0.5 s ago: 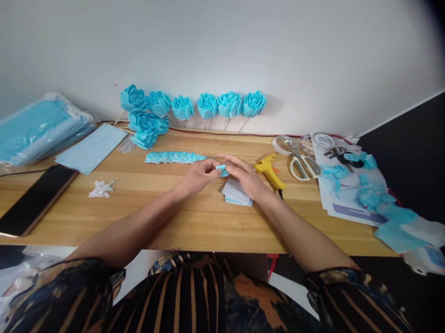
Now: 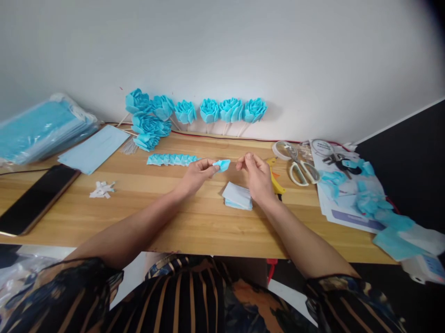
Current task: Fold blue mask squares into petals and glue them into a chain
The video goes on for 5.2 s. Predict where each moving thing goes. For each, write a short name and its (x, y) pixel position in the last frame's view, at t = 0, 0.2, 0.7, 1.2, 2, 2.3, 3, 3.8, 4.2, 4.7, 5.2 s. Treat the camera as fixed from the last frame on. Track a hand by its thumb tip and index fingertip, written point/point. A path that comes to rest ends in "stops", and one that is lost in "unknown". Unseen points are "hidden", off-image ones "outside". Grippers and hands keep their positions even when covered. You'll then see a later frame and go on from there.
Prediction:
left hand: (221, 166)/(218, 169) (221, 165)/(218, 168) (218, 162)/(214, 170) (218, 163)/(216, 169) (226, 171)/(220, 175) (226, 171)/(221, 176) (222, 168)/(218, 171) (219, 172)/(218, 175) (220, 175)/(219, 178) (226, 171)/(223, 172) (225, 172)/(219, 176)
right hand: (246, 154)/(239, 163) (243, 155)/(235, 161) (243, 156)/(240, 170) (234, 161)/(232, 154) (228, 169)/(226, 153) (227, 170)/(225, 153) (228, 171)/(226, 153) (227, 173)/(223, 155) (228, 175)/(221, 155) (228, 171)/(227, 149) (225, 176)/(221, 153)

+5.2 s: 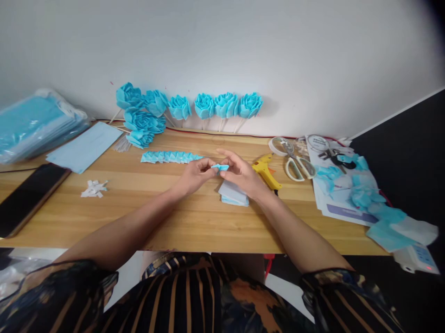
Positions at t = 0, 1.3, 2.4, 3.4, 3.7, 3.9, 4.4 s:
folded blue petal: (221, 167) (222, 165) (220, 160) (223, 169) (217, 153) (209, 146) (205, 146)
yellow hot glue gun: (266, 171) (266, 171) (266, 171) (266, 171) (266, 171) (262, 171) (277, 159)
left hand: (221, 168)/(215, 172) (220, 167)/(216, 170) (212, 156)/(211, 164) (220, 168)/(217, 169) (212, 158)/(208, 161) (204, 150)/(200, 156) (199, 149)/(197, 154)
right hand: (221, 173)/(217, 150) (231, 156)/(227, 144) (225, 165)/(226, 167) (228, 160)/(225, 146) (258, 154)/(257, 139) (262, 177)/(264, 163) (275, 160)/(265, 158)

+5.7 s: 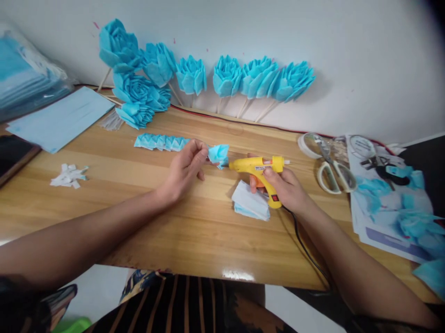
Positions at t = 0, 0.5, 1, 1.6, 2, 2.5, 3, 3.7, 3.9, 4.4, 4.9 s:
folded blue petal: (218, 154) (219, 157) (219, 157) (219, 159) (225, 161) (231, 164) (242, 167) (227, 164) (228, 164) (228, 165) (227, 168)
yellow hot glue gun: (261, 171) (261, 170) (265, 168) (261, 170) (287, 168) (288, 167) stops
left hand: (210, 148)/(206, 155) (210, 152)/(207, 160) (209, 152)/(208, 159) (211, 153)/(208, 160) (220, 156)/(213, 162) (225, 163)/(219, 167) (205, 161)/(217, 163) (204, 161)/(217, 162) (208, 165)/(219, 169) (213, 166)/(217, 171) (212, 167)/(219, 170)
right hand: (263, 168)/(251, 183) (261, 168)/(254, 186) (265, 165)/(257, 179) (255, 182)/(253, 159) (283, 169)/(286, 152) (246, 160)/(241, 159) (251, 159)/(250, 162) (235, 157)/(235, 161) (235, 158)/(235, 161) (242, 155)/(229, 155) (240, 159)/(223, 166)

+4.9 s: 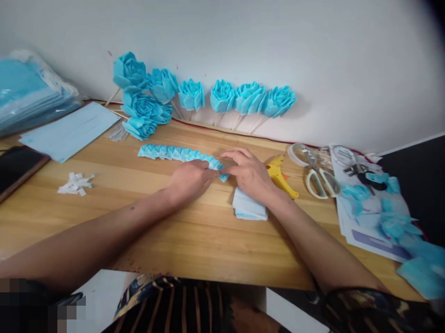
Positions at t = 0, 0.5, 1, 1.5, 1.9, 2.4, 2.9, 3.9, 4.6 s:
chain of blue petals: (184, 154) (184, 154) (180, 165) (184, 180) (188, 175) (197, 178) (194, 180) (157, 188) (188, 177)
left hand: (210, 175)/(216, 177) (195, 153)/(207, 149) (191, 153)/(195, 144) (212, 173)/(217, 161) (211, 171)/(210, 169) (218, 178)/(217, 172) (216, 178)/(215, 178) (218, 188)/(217, 185) (229, 175)/(224, 187)
right hand: (236, 168)/(221, 174) (231, 166)/(221, 165) (220, 172)/(221, 172) (216, 174)/(212, 158) (228, 159)/(221, 144) (219, 183)/(215, 154) (225, 181)/(219, 155) (221, 184)/(218, 157) (235, 168)/(235, 149)

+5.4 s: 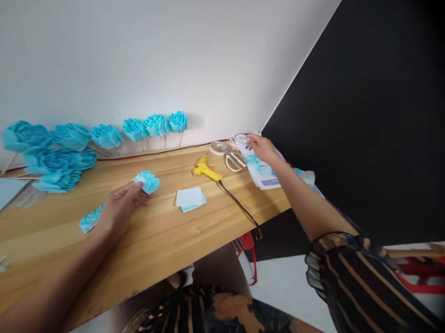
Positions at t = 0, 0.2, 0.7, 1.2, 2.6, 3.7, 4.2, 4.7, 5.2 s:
chain of blue petals: (136, 183) (135, 183) (132, 186) (129, 191) stops
pair of wooden chopsticks: hidden hidden hidden hidden hidden (251, 143) (160, 208) (153, 228) (160, 288)
clear chopstick wrapper with green print: hidden hidden hidden hidden hidden (252, 145) (130, 252) (108, 300) outside
bunch of wrapped chopsticks: hidden hidden hidden hidden (231, 123) (241, 172) stops
left hand: (146, 183)/(148, 191) (147, 183)/(148, 192) (146, 183)/(151, 193) (147, 182)/(152, 195) (145, 183)/(152, 193) (161, 212)/(170, 213) (164, 239)/(178, 236) (139, 273)/(156, 270) (142, 323)/(164, 320)
right hand: (251, 143)/(244, 138) (252, 148)/(246, 145) (237, 149)/(238, 149) (228, 139)/(226, 141) (228, 111)/(224, 105) (239, 126)/(233, 130) (150, 173)/(142, 190) (156, 213)/(141, 206) (165, 251)/(155, 258)

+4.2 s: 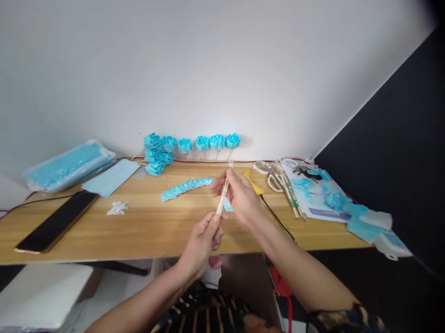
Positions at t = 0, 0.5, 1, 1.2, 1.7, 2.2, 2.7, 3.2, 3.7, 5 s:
pair of wooden chopsticks: (224, 192) (217, 204) (214, 248) (246, 230) (307, 269) (273, 233) (253, 210) (248, 206) (225, 220) (218, 170)
clear chopstick wrapper with green print: (222, 198) (205, 223) (201, 265) (201, 267) (184, 266) (239, 247) (129, 184) (126, 162) (126, 167) (126, 167)
left hand: (222, 214)/(226, 221) (206, 228)/(210, 238) (199, 265)/(208, 279) (192, 274)/(196, 288) (178, 285)/(181, 299) (227, 259)/(234, 273) (123, 194)/(133, 199) (126, 169)/(121, 160) (217, 198)/(221, 205) (213, 192)/(216, 194)
right hand: (227, 166)/(217, 177) (224, 192)/(212, 188) (224, 220)/(215, 224) (277, 195)/(265, 206) (289, 274)/(277, 297) (251, 234)/(248, 247) (245, 211)/(237, 208) (239, 206)/(233, 204) (219, 214)/(215, 229) (220, 178)/(218, 179)

